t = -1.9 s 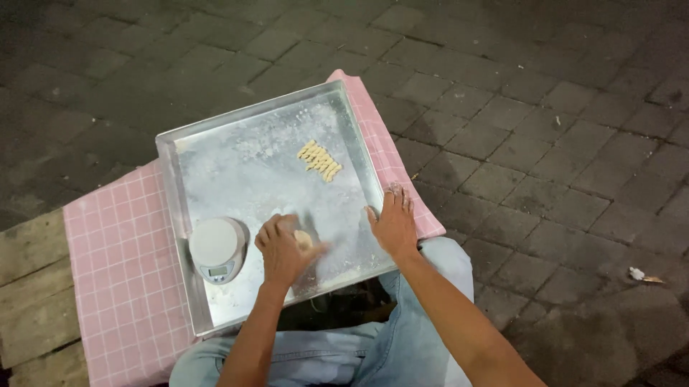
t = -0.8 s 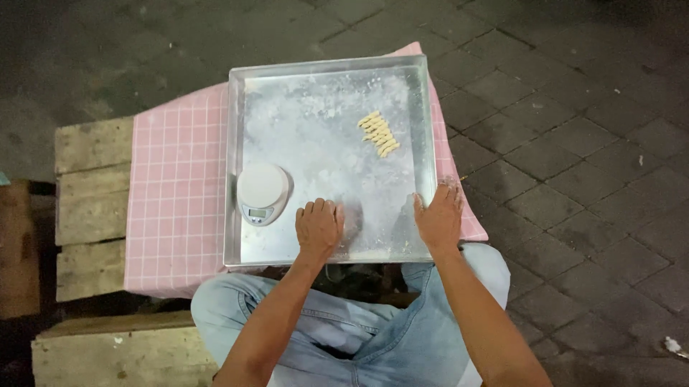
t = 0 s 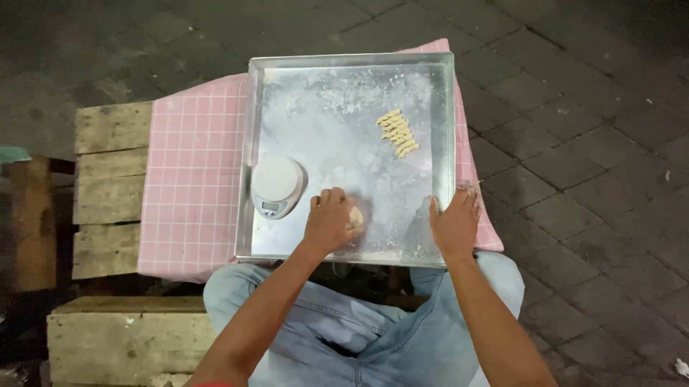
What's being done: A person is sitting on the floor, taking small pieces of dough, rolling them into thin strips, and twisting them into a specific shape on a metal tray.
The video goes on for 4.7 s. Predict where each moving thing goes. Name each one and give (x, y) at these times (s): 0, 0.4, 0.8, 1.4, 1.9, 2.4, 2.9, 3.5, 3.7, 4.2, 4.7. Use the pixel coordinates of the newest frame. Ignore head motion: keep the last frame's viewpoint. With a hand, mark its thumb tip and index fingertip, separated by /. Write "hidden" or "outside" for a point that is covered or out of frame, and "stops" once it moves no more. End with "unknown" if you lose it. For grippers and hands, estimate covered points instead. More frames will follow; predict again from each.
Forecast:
large lump of dough: (353, 218) (341, 207) (348, 204) (356, 200) (351, 208) (347, 215) (362, 282) (342, 337) (350, 366) (372, 381) outside
left hand: (365, 234)/(348, 207) (357, 208)/(345, 206) (355, 205)/(346, 208) (369, 190)/(354, 197) (359, 211)/(351, 204) (357, 209)/(345, 209) (357, 259)/(356, 266) (351, 332)/(344, 327) (333, 342)/(345, 349) (330, 347)/(353, 309) outside
right hand: (429, 199)/(459, 191) (432, 200)/(461, 191) (434, 197)/(463, 182) (430, 190)/(460, 179) (431, 191)/(462, 177) (434, 191)/(465, 175) (387, 249)/(374, 233) (373, 303)/(362, 293) (377, 337)/(358, 311) (409, 344)/(375, 335) (396, 326)/(381, 321)

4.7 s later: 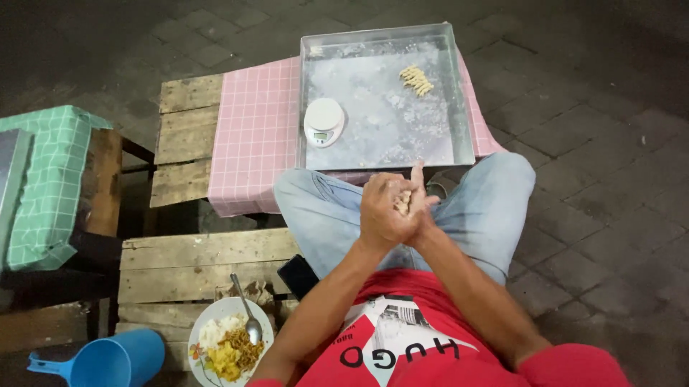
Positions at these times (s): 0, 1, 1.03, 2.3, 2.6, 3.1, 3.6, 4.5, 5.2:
large lump of dough: (403, 201) (407, 155) (410, 149) (364, 137) (363, 139) (341, 145) stops
small piece of dough: hidden hidden hidden hidden (375, 131) (373, 128) (376, 134) (383, 145) (390, 150)
left hand: (432, 199)/(413, 186) (387, 131)/(365, 118) (383, 128)/(361, 115) (365, 144)/(366, 122) (361, 146)/(364, 135) (371, 120)/(368, 119) (314, 103)/(308, 100) (377, 134)/(380, 145) (382, 146)/(386, 152)
right hand: (415, 160)/(402, 168) (413, 127)/(411, 137) (411, 117)/(413, 131) (374, 131)/(377, 126) (376, 128)/(376, 126) (379, 131)/(379, 123) (397, 136)/(396, 133) (387, 147)/(387, 139) (390, 151)/(391, 144)

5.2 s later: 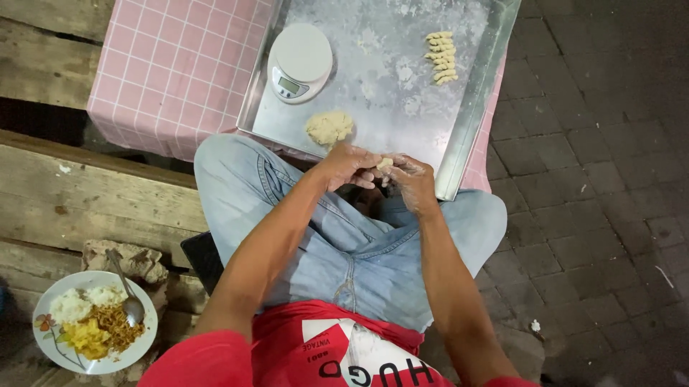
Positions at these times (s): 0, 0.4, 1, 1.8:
left hand: (378, 158)/(378, 162) (378, 160)/(377, 153) (378, 158)/(375, 150) (383, 177)/(387, 166)
right hand: (384, 168)/(388, 157) (388, 160)/(389, 157) (388, 158)/(386, 159) (404, 150)/(405, 121)

